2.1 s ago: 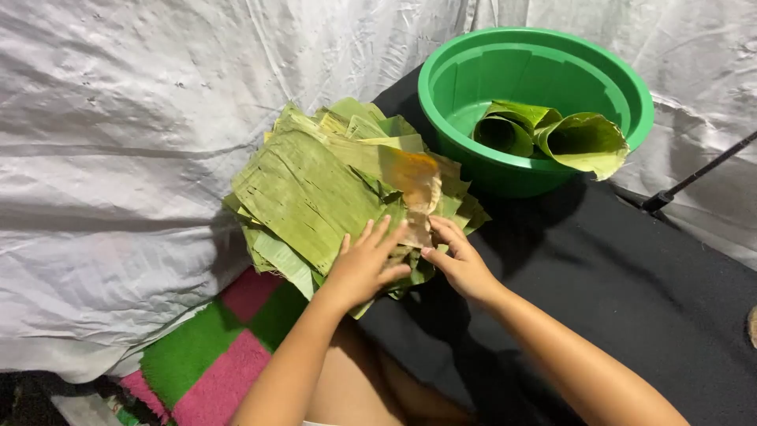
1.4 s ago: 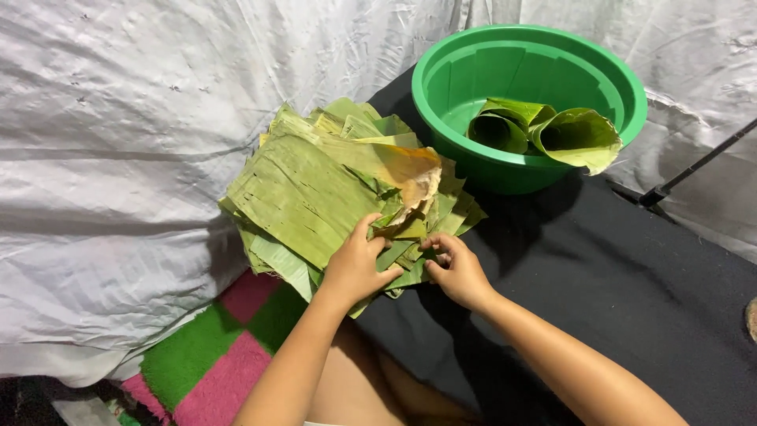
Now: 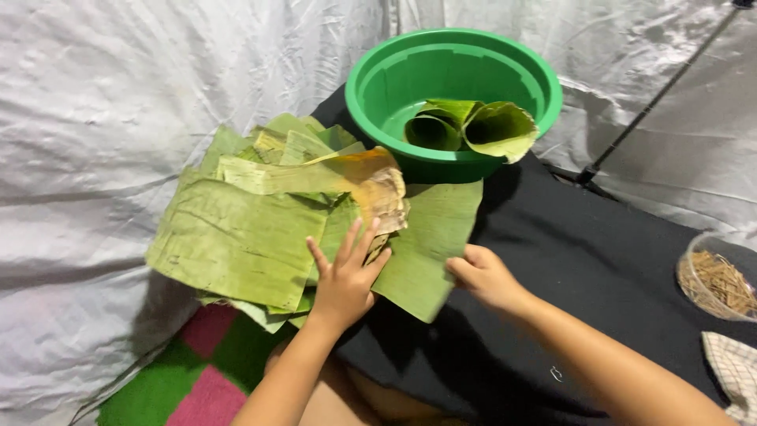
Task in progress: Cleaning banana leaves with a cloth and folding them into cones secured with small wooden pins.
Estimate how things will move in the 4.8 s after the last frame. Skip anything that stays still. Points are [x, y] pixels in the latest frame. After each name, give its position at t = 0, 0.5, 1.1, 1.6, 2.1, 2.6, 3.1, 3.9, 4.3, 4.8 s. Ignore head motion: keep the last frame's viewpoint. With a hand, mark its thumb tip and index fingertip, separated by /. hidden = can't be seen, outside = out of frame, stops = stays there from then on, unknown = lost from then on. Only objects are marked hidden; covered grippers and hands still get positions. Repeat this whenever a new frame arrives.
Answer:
square-cut banana leaf: [428, 246] [597, 307] [612, 335] stops
white checkered cloth: [733, 373] [733, 373] outside [555, 286] [635, 292] [577, 298] [689, 329] [657, 387] outside outside
left hand: [357, 272]/[387, 252] [479, 329]/[491, 315] [476, 341]/[472, 267] [471, 320]/[469, 277] [480, 322]/[476, 270] [480, 322]/[476, 271] [481, 323]/[479, 270] [479, 337]/[478, 273] [478, 348]/[505, 304] [475, 360]/[489, 337]
right hand: [450, 264]/[441, 264] [643, 345]/[658, 350] [734, 384]/outside [483, 283]/[488, 252] [548, 292]/[559, 260] [499, 290]/[513, 257] [592, 312]/[614, 283] [549, 352]/[552, 308] [704, 368]/[685, 339] [656, 393]/[634, 367]

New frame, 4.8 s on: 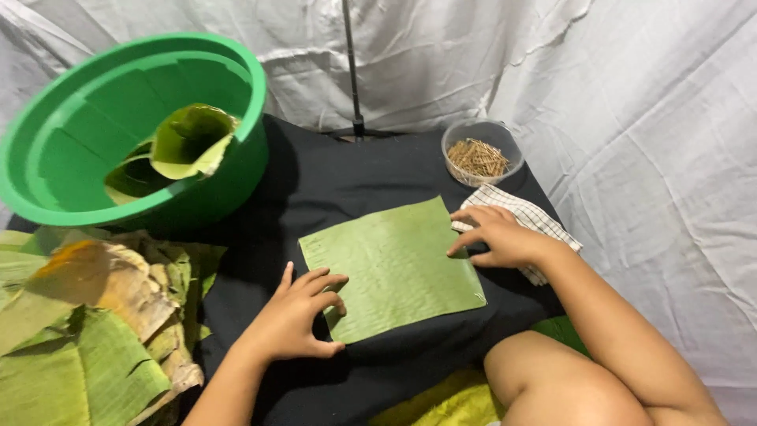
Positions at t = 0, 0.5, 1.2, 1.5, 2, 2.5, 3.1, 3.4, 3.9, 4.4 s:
square-cut banana leaf: [394, 269] [391, 261] [391, 252] [384, 245] [396, 258] [385, 239] stops
white checkered cloth: [520, 225] [520, 225] [520, 225] [520, 225] [520, 225] [505, 231] [317, 271] [311, 254] [395, 210] [330, 249]
left hand: [335, 349]/[335, 319] [332, 339]/[330, 331] [325, 305]/[321, 300] [306, 272]/[301, 278] [334, 276]/[331, 254] [329, 298]/[311, 268] [322, 298]/[308, 275] [317, 291]/[304, 284] [317, 293]/[303, 285] [316, 300]/[308, 292]
right hand: [477, 264]/[456, 255] [477, 277]/[462, 271] [479, 303]/[479, 300] [459, 278]/[441, 255] [460, 204]/[460, 184] [486, 233]/[484, 212] [338, 251]/[336, 220] [319, 280]/[307, 245] [390, 224]/[385, 195] [317, 268]/[305, 248]

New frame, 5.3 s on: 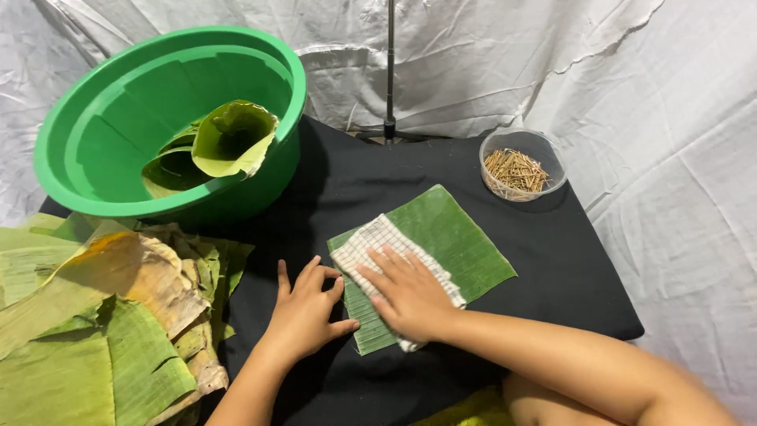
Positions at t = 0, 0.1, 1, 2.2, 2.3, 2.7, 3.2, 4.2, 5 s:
square-cut banana leaf: [428, 254] [428, 254] [428, 254] [428, 254] [428, 254] [428, 254] [428, 254] [428, 254] [390, 257]
white checkered cloth: [396, 278] [423, 267] [389, 263] [453, 218] [437, 225] [391, 264] [472, 241] [483, 242] [506, 240]
left hand: [354, 328]/[339, 289] [356, 329]/[339, 285] [357, 326]/[340, 292] [354, 324]/[345, 278] [355, 325]/[345, 278] [355, 326]/[341, 274] [359, 341]/[340, 272] [343, 301]/[337, 301] [357, 313]/[332, 300]
right hand: [374, 298]/[361, 265] [398, 284]/[388, 252] [363, 278]/[349, 250] [425, 225]/[425, 194] [406, 233]/[406, 200] [370, 288]/[355, 251] [446, 252]/[442, 216] [464, 244]/[449, 212] [383, 304]/[377, 269]

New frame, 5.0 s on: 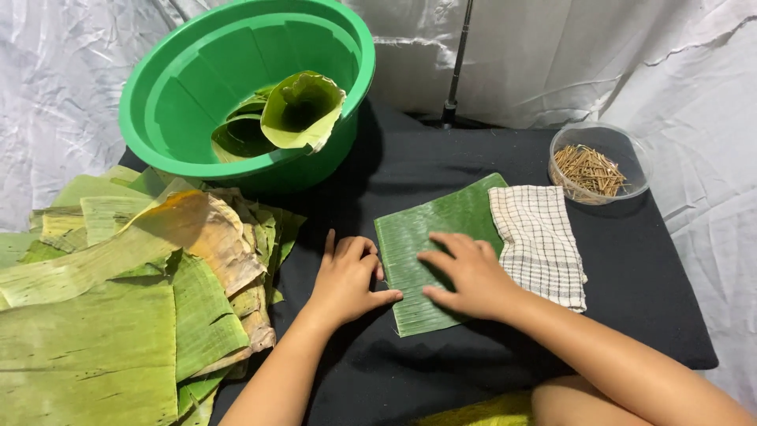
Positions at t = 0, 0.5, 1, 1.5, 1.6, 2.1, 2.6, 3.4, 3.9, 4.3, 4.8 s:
square-cut banana leaf: [440, 246] [450, 253] [450, 254] [466, 231] [450, 219] [426, 209] [434, 224] [438, 232] stops
left hand: [397, 297]/[373, 281] [386, 292]/[377, 282] [386, 271]/[381, 269] [419, 295]/[397, 248] [414, 291]/[401, 244] [396, 292]/[403, 288] [415, 282]/[417, 271] [446, 255]/[442, 225] stops
right hand: [425, 292]/[422, 256] [527, 262]/[514, 229] [483, 258]/[482, 234] [422, 261]/[417, 239] [434, 247]/[433, 234] [472, 277]/[468, 272] [473, 290]/[464, 280] [452, 311]/[459, 320] [459, 358]/[462, 357] [429, 335]/[432, 313] [436, 318]/[443, 312]

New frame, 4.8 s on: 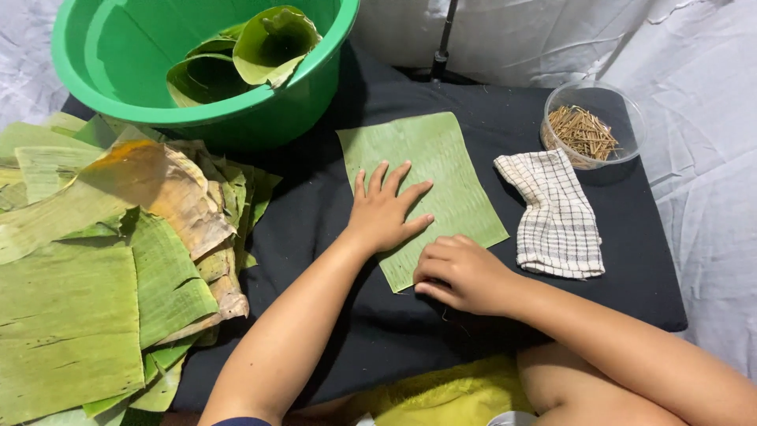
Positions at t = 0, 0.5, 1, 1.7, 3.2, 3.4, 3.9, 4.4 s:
square-cut banana leaf: [422, 196] [422, 196] [422, 196] [422, 196] [422, 196] [419, 206] [431, 205] [450, 141]
left hand: [430, 217]/[426, 187] [431, 216]/[427, 186] [428, 217]/[425, 184] [421, 206]/[414, 178] [422, 208]/[419, 179] [393, 192]/[380, 158] [385, 185]/[352, 134] [410, 189]/[404, 186]
right hand: [419, 288]/[426, 282] [394, 288]/[405, 284] [405, 295]/[412, 283] [408, 288]/[413, 284] [459, 249]/[455, 245] [466, 239]/[479, 194] [477, 221]/[475, 176] [510, 185]/[512, 164]

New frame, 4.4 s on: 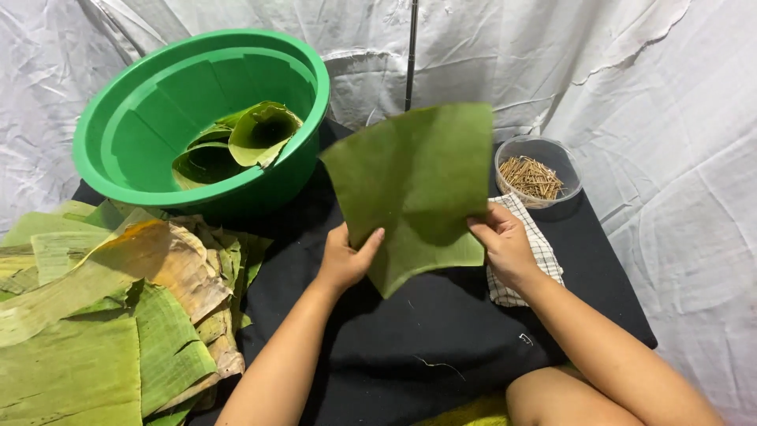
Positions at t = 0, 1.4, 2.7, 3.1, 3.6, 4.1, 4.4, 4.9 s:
square-cut banana leaf: [412, 192] [439, 243] [455, 275] [432, 240] [435, 252] [452, 242] [458, 240] [486, 178]
left hand: [385, 235]/[380, 233] [378, 240]/[374, 199] [414, 265]/[424, 303] [404, 227]/[412, 274] [411, 236]/[418, 283] [423, 274]/[427, 252] [419, 257]/[436, 272] [444, 206]/[455, 226]
right hand: [470, 222]/[469, 205] [448, 232]/[474, 245] [459, 287]/[449, 297] [423, 275]/[449, 183] [425, 288]/[417, 211] [440, 271]/[437, 209] [465, 254]/[467, 193] [617, 159]/[615, 151]

